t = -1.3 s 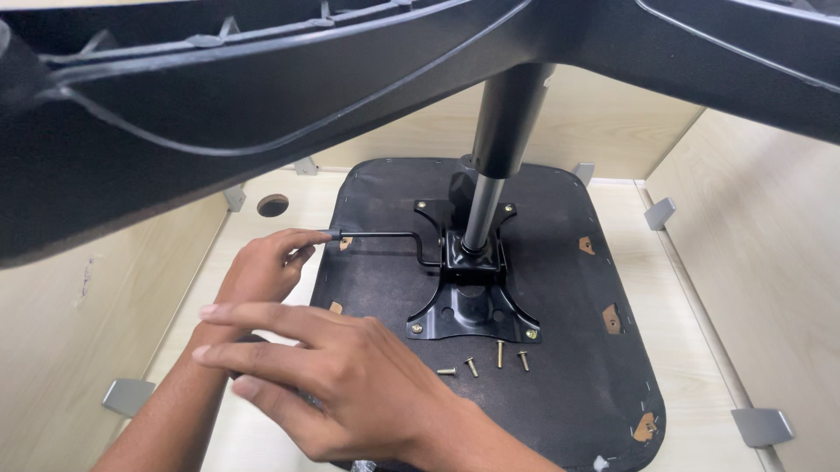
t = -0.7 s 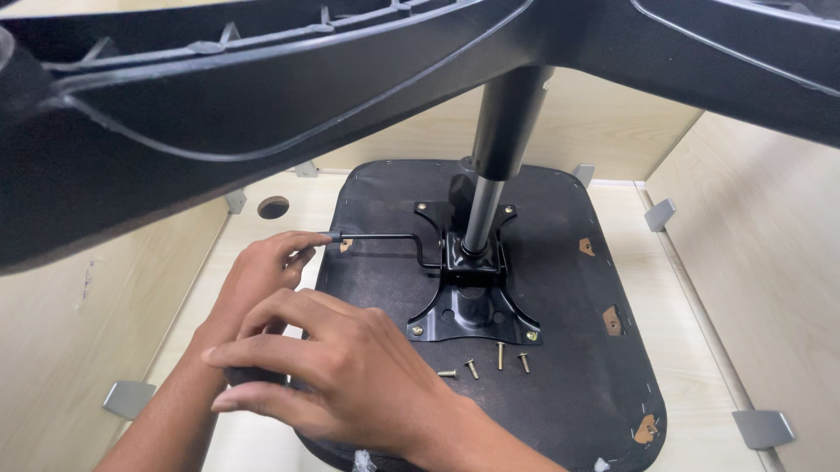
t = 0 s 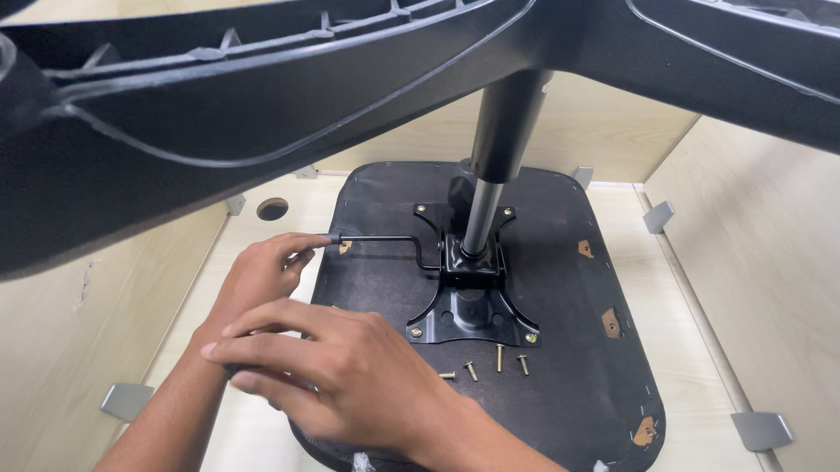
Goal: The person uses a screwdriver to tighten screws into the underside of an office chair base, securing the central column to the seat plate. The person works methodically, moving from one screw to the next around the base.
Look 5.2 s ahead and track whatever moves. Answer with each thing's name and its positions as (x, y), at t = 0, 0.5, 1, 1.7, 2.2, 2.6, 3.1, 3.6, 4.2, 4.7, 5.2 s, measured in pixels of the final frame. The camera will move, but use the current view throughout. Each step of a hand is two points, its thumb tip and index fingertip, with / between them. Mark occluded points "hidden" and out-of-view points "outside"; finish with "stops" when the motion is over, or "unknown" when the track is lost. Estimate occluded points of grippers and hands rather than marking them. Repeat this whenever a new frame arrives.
black-handled screwdriver: (249, 370) (264, 362) (266, 367) (251, 379) (259, 370) (262, 381) (268, 378) (255, 378) (241, 384) (261, 370) (237, 388)
right hand: (247, 385)/(220, 358) (245, 389)/(237, 346) (260, 365)/(238, 341) (240, 389)/(226, 355) (243, 389)/(225, 355) (253, 389)/(226, 364) (248, 395)/(228, 361) (242, 394)/(224, 368) (250, 395)/(213, 363) (236, 408)/(223, 358) (257, 401)/(205, 371)

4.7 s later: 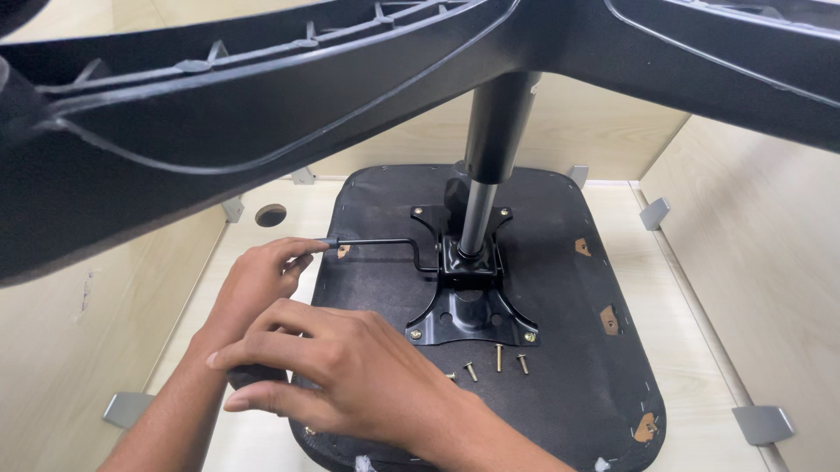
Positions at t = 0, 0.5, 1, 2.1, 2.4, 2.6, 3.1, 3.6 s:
black-handled screwdriver: (257, 376) (234, 395) (227, 396) (238, 395) (244, 395) (255, 385) (265, 385) (240, 398)
right hand: (234, 415)/(220, 366) (254, 407)/(202, 379) (230, 416)/(201, 383) (227, 431)/(216, 379) (216, 446)/(224, 378) (223, 440)/(248, 366) (227, 440)/(246, 368) (213, 431)/(209, 400)

